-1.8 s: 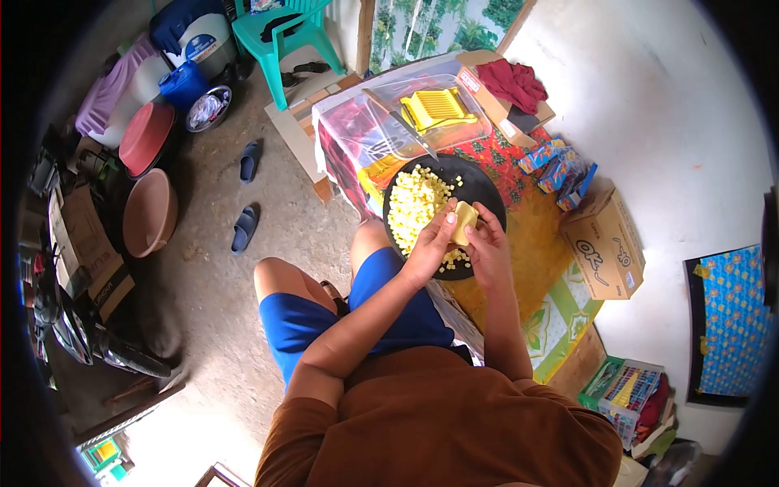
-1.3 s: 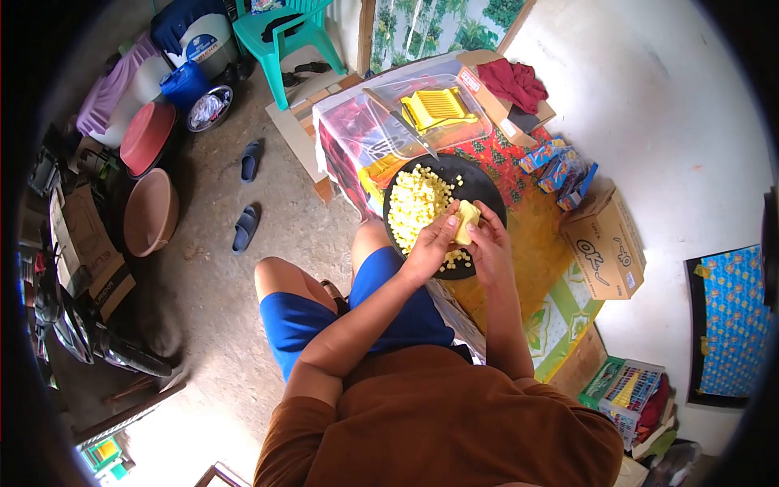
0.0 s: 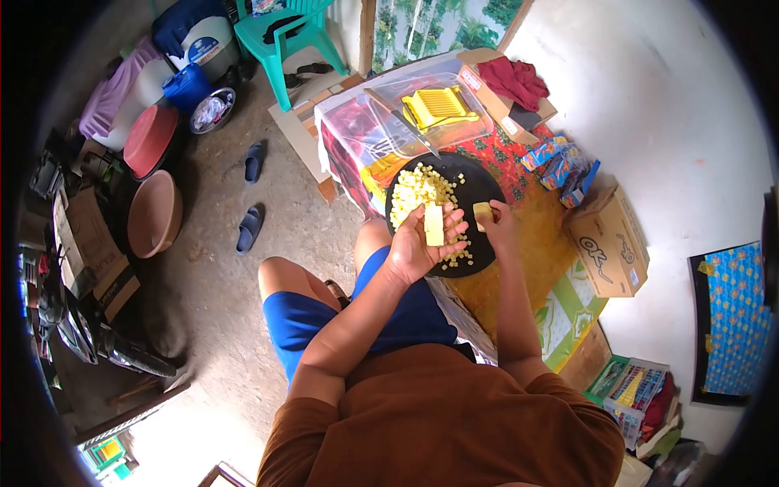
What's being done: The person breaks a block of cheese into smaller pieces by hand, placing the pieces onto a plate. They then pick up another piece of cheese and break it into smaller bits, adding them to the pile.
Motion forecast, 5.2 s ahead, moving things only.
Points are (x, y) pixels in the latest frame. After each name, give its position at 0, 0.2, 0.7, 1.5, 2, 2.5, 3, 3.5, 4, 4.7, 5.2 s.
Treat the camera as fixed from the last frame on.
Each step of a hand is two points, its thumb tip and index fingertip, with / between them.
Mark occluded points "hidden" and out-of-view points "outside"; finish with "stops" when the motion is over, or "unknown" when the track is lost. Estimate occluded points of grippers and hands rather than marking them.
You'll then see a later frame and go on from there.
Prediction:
pale yellow sliced cheese block: (435, 225) (434, 225) (450, 222) (426, 234) (429, 231) (432, 232) (428, 229) (416, 234) (440, 236) (445, 236) (425, 237)
left hand: (422, 204)/(453, 205) (415, 201)/(450, 205) (432, 209)/(454, 207) (444, 220)/(443, 224) (452, 224)/(454, 227) (455, 226)/(458, 233) (453, 222)/(461, 231) (423, 211)/(430, 217) (423, 207)/(451, 216) (443, 227)/(451, 220) (446, 222)/(442, 232)
right hand: (478, 215)/(490, 200) (488, 211)/(501, 197) (454, 230)/(459, 205) (467, 228)/(472, 207) (466, 234)/(471, 214) (469, 234)/(475, 214) (462, 235)/(470, 218) (463, 233)/(464, 213) (444, 236)/(446, 215) (462, 230)/(457, 214) (463, 237)/(463, 223)

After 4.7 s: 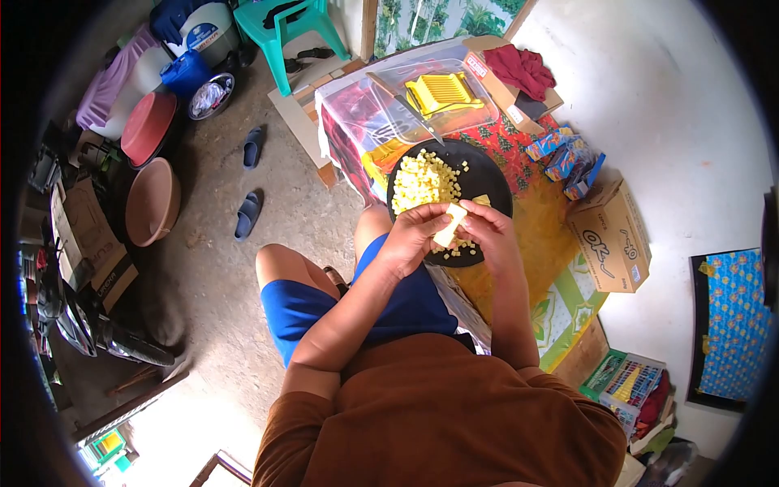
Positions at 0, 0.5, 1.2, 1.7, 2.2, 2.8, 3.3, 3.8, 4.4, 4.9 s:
pale yellow sliced cheese block: (449, 225) (429, 225) (434, 228) (432, 222) (431, 220) stops
left hand: (447, 216)/(456, 208) (451, 211)/(447, 221) (458, 220)/(457, 224) (460, 220)/(459, 228) (457, 219)/(456, 226) (457, 215)/(457, 220) stops

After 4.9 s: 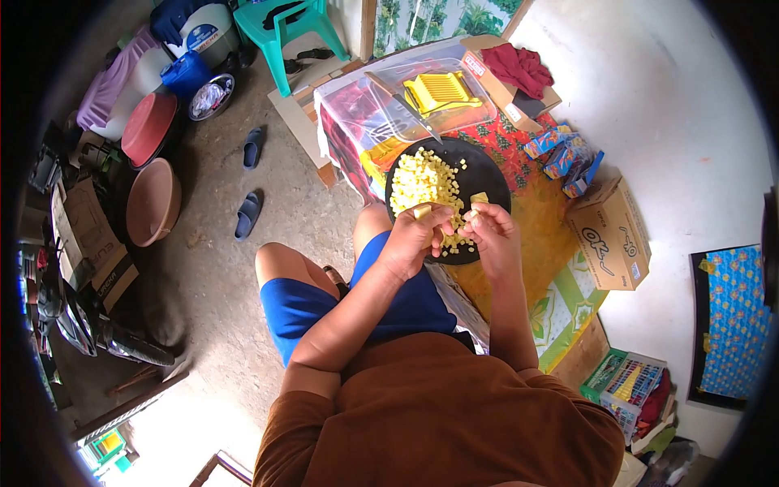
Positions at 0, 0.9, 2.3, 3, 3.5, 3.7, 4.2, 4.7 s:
pale yellow sliced cheese block: (422, 214) (429, 222) (418, 217) (388, 231) (373, 236) (371, 238) (365, 248) (373, 253)
left hand: (447, 210)/(449, 215) (457, 215)/(461, 218) (449, 212)/(453, 217) (408, 212)/(415, 214) (388, 216)/(392, 215) (386, 219)/(390, 218) (382, 225)/(386, 226) (391, 231)/(393, 229)
right hand: (474, 218)/(472, 206) (461, 226)/(472, 218) (458, 226)/(460, 213) (441, 222)/(448, 209) (448, 216)/(449, 202) (451, 214)/(451, 200) (445, 223)/(444, 208) (452, 231)/(454, 213)

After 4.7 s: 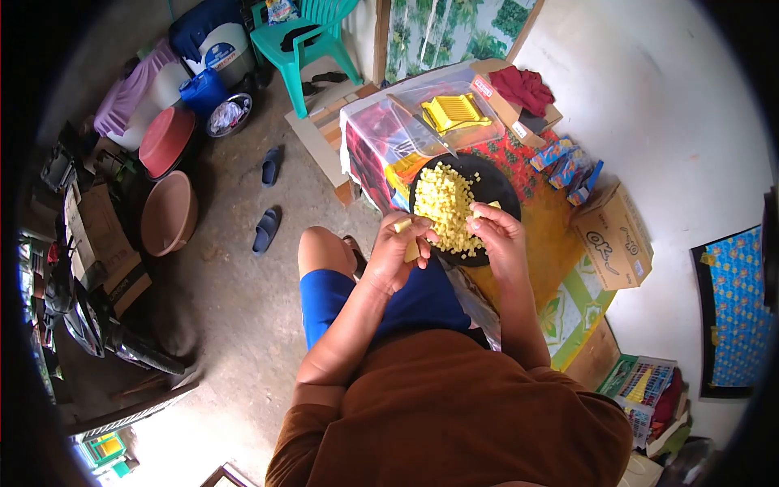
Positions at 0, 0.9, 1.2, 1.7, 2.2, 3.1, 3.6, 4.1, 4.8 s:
pale yellow sliced cheese block: (409, 242) (407, 247) (407, 248) (405, 249) (408, 247) (425, 248) (425, 241) (424, 234) (424, 234)
right hand: (475, 223)/(476, 209) (483, 225)/(482, 216) (435, 241)/(435, 226) (447, 228)/(447, 218) (492, 222)/(492, 217) (499, 230)/(503, 221) (436, 246)/(433, 229) (441, 239)/(437, 223) (443, 237)/(438, 222)

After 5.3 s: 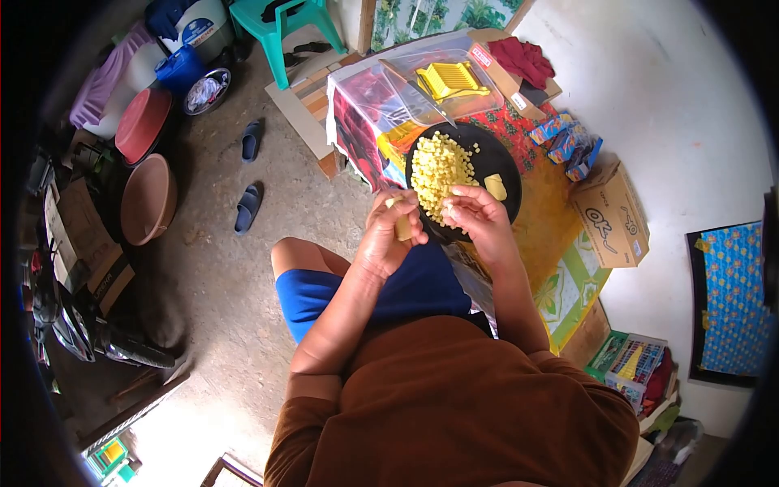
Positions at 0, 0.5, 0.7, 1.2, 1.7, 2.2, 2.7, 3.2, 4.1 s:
left hand: (411, 202)/(415, 197) (433, 212)/(434, 216) (434, 214)/(437, 218) (434, 215)/(437, 220) (426, 207)/(426, 211) (430, 206)/(435, 210) (431, 209)/(435, 210) (430, 210)/(436, 213) (431, 208)/(436, 216)
right hand: (457, 209)/(454, 191) (448, 218)/(447, 201) (448, 218)/(452, 202) (444, 222)/(447, 204) (504, 212)/(507, 206) (491, 206)/(492, 205) (453, 216)/(449, 207) (455, 211)/(448, 199) (454, 209)/(449, 200)

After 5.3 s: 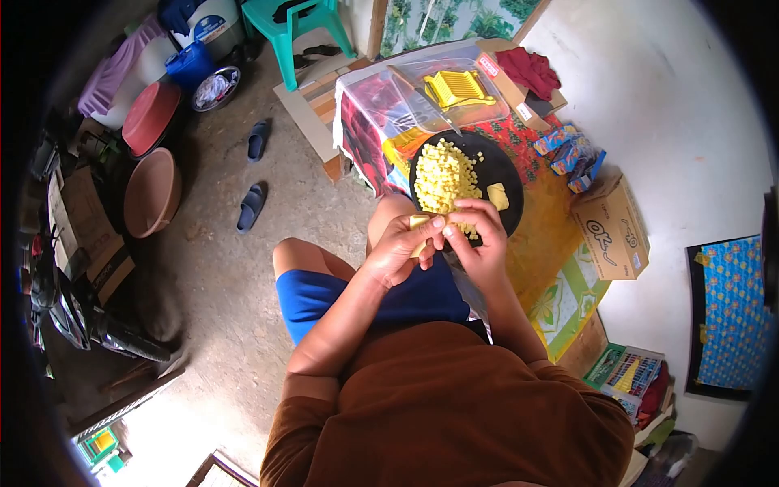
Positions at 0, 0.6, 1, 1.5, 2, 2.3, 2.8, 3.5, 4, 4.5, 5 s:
pale yellow sliced cheese block: (419, 231) (415, 226) (422, 226) (434, 219) (439, 219) (436, 214) (443, 217) (447, 219) (439, 226) (467, 208) (463, 195)
left hand: (438, 220)/(444, 227) (404, 199)/(429, 203) (397, 196)/(419, 203) (429, 213)/(436, 205) (431, 217)/(438, 214) (428, 212)/(432, 212) (433, 220)/(439, 212) (436, 221)/(442, 216) (438, 217)/(453, 219) (485, 200)/(484, 208) (477, 203)/(473, 197)
right hand: (450, 227)/(454, 216) (489, 201)/(490, 192) (450, 218)/(448, 204) (442, 224)/(438, 208) (449, 221)/(445, 202) (449, 229)/(447, 195) (452, 224)/(453, 195) (457, 213)/(445, 204) (472, 208)/(461, 208) (490, 212)/(490, 203) (490, 212)/(490, 204)

